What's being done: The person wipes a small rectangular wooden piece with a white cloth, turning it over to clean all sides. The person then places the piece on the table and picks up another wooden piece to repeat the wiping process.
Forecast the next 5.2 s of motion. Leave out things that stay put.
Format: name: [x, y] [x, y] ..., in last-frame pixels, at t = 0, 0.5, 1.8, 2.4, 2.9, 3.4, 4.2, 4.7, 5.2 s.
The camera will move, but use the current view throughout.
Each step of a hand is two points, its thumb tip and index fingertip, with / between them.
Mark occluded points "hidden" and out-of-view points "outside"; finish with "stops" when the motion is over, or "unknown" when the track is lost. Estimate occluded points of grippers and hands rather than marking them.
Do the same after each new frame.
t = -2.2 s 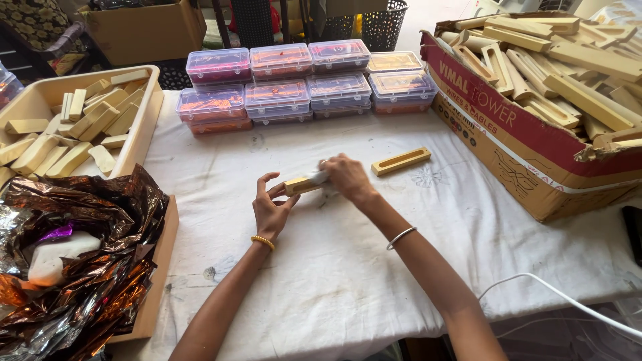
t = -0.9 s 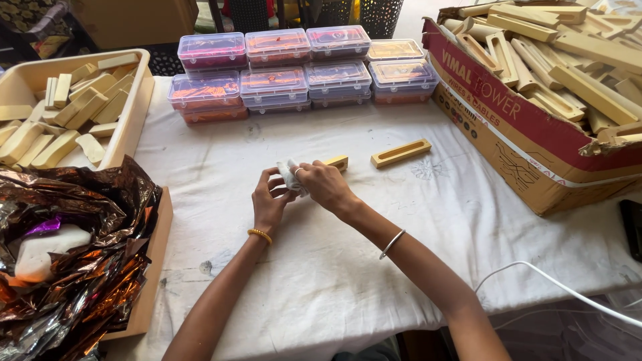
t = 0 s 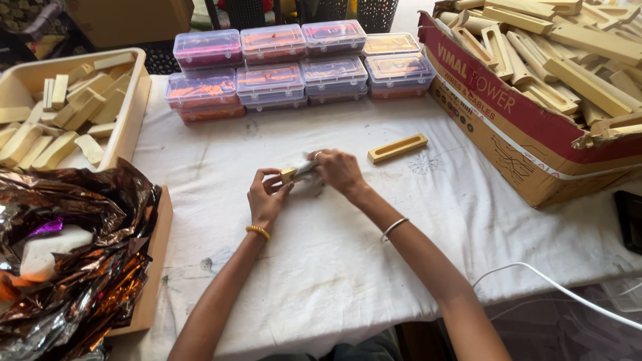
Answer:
small white cloth: [308, 175] [322, 157] [322, 157] [326, 158] [323, 161] [316, 166] [323, 163] [320, 165] [312, 170]
left hand: [293, 185]/[280, 173] [297, 180]/[285, 168] [297, 174]/[293, 160] [304, 176]/[301, 163] [296, 175]/[296, 162] [299, 177]/[298, 163] [280, 166]/[271, 159] [293, 178]/[280, 158] [308, 183]/[290, 157]
right hand: [313, 165]/[311, 158] [332, 159]/[326, 145] [326, 163]/[329, 146] [335, 164]/[334, 147] [325, 167]/[326, 148] [323, 170]/[320, 151] [332, 166]/[328, 149] [336, 168]/[326, 148] [322, 170]/[311, 152]

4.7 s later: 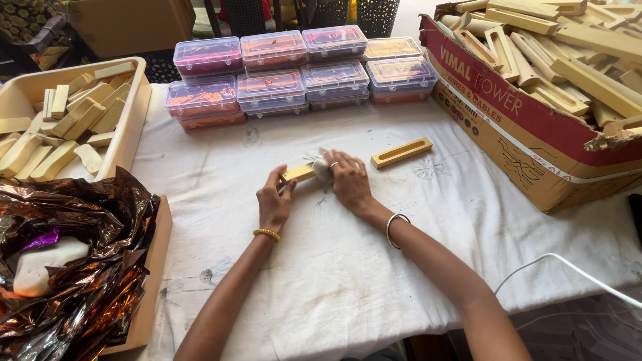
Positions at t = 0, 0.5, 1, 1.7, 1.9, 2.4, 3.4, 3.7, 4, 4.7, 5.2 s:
slotted rectangular wooden piece: [305, 171] [313, 168] [320, 168] [311, 171] [307, 170] [308, 168] [322, 168] [307, 168] [323, 167] [317, 169] [307, 166]
small white cloth: [321, 167] [312, 172] [302, 172] [316, 172] [327, 168] [329, 167] [309, 178] [328, 173] [315, 185] [319, 184] [325, 170]
left hand: [293, 180]/[280, 161] [309, 186]/[290, 159] [304, 183]/[294, 168] [302, 187]/[293, 158] [290, 183]/[274, 155] [291, 182]/[280, 157] [306, 186]/[292, 163] [291, 177]/[275, 161] [302, 183]/[295, 165] [305, 182]/[298, 164] [296, 175]/[287, 166]
right hand: [336, 170]/[327, 151] [323, 172]/[311, 155] [311, 186]/[301, 161] [314, 178]/[314, 150] [330, 167]/[331, 148] [335, 163]/[333, 146] [315, 186]/[311, 169] [326, 163]/[334, 159] [316, 192]/[314, 173] [313, 193]/[313, 172] [329, 165]/[329, 154]

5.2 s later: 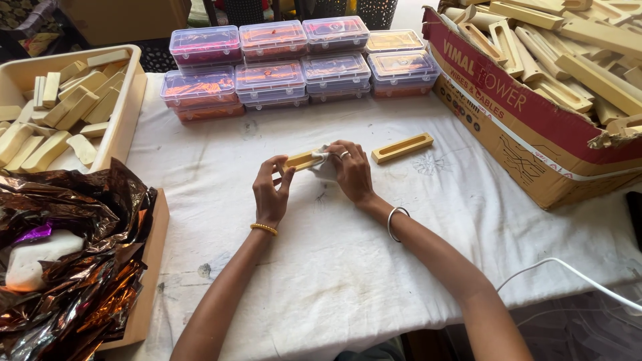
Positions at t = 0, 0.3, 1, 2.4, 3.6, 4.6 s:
slotted rectangular wooden piece: [306, 159] [319, 161] [320, 162] [305, 166] [314, 171] [311, 172]
small white cloth: [324, 163] [317, 177] [313, 177] [328, 158] [335, 157] [337, 158]
left hand: [294, 168]/[285, 159] [311, 181]/[293, 155] [308, 180]/[301, 166] [301, 178]/[297, 163] [303, 181]/[303, 169] [304, 181]/[294, 174]
right hand: [328, 158]/[328, 148] [316, 171]/[308, 157] [312, 178]/[309, 156] [334, 151]/[330, 133] [341, 147]/[335, 152] [337, 152]/[334, 150]

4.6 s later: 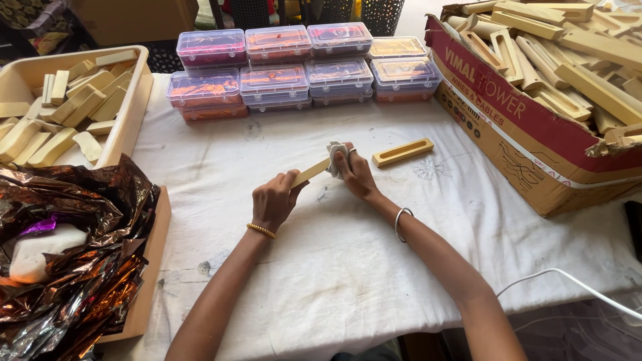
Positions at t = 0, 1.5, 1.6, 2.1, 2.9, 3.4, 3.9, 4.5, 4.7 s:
slotted rectangular wooden piece: [312, 171] [311, 172] [314, 167] [319, 159] [341, 170] [330, 141] [286, 177] [312, 169] [312, 175]
small white cloth: [338, 158] [337, 156] [343, 152] [326, 160] [359, 143] [326, 169] [311, 192] [339, 150] [338, 154]
left hand: [305, 180]/[295, 173] [305, 181]/[293, 180] [305, 182]/[293, 181] [306, 179]/[308, 193] [326, 190]/[330, 204] [319, 188]/[324, 196] [282, 162]/[271, 149] [286, 167]/[290, 184] [292, 169]/[296, 196]
right hand: [338, 153]/[335, 151] [343, 146]/[335, 142] [351, 142]/[337, 137] [332, 143]/[317, 146] [368, 121]/[357, 121] [311, 162]/[313, 158] [298, 208]/[304, 197] [327, 147]/[333, 156] [324, 156]/[331, 149]

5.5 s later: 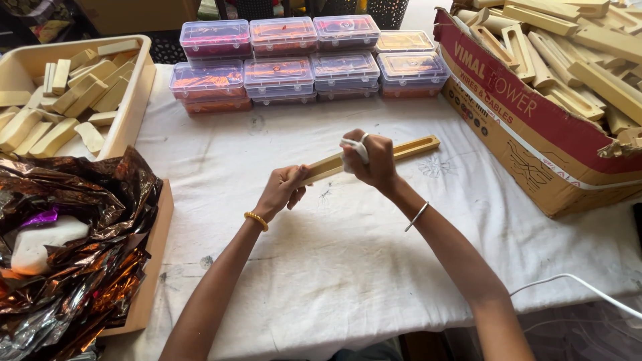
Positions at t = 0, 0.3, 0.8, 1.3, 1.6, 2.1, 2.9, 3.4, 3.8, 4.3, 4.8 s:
slotted rectangular wooden piece: [326, 167] [322, 167] [328, 166] [318, 161] [319, 177] [310, 176] [316, 172] [317, 171] [323, 171] [328, 171] [315, 173]
small white cloth: [354, 152] [353, 153] [358, 148] [348, 151] [341, 151] [309, 177] [325, 170] [311, 172] [335, 163] [343, 166] [321, 176]
left hand: [305, 167]/[305, 185] [306, 169]/[307, 185] [304, 167]/[304, 182] [305, 166]/[294, 167] [307, 169]/[300, 178] [296, 164]/[297, 177] [318, 185]/[303, 164] [321, 188]/[298, 173] [316, 184]/[299, 172] [321, 183]/[308, 168] [309, 184]/[298, 169]
right hand: [345, 145]/[344, 147] [343, 143]/[343, 148] [350, 140]/[346, 142] [341, 134]/[338, 144] [328, 154]/[345, 126] [316, 171]/[313, 160] [327, 165]/[320, 159] [320, 165]/[311, 161] [344, 160]/[331, 154] [345, 160]/[340, 159] [329, 176]/[325, 170]

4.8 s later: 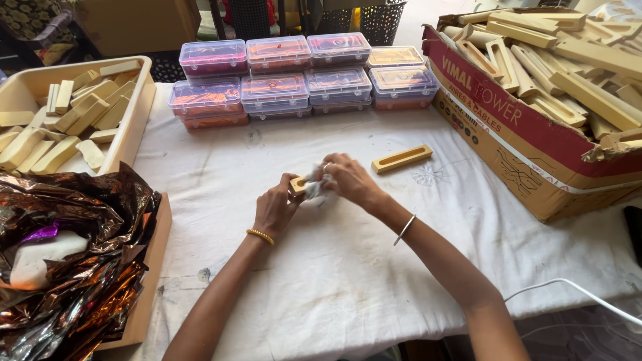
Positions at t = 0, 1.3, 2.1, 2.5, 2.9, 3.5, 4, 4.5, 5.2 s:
slotted rectangular wooden piece: [311, 183] [326, 180] [322, 177] [315, 178] [308, 183] [319, 178] [310, 184] [305, 187] [316, 182]
small white cloth: [317, 186] [311, 194] [303, 181] [339, 164] [313, 178] [298, 171] [327, 185] [315, 188] [301, 189]
left hand: [306, 193]/[295, 179] [308, 202]/[301, 187] [310, 191]/[300, 189] [301, 183]/[298, 176] [298, 181]/[298, 182] [283, 175]/[294, 185] [282, 173]/[296, 180] [285, 176]/[299, 177] [281, 176]/[293, 196]
right hand: [324, 186]/[321, 179] [320, 202]/[314, 192] [315, 195]/[299, 178] [348, 173]/[341, 170] [315, 177]/[306, 160] [296, 200]/[302, 193] [337, 187]/[328, 172] [324, 196]/[316, 176] [310, 192]/[295, 176]

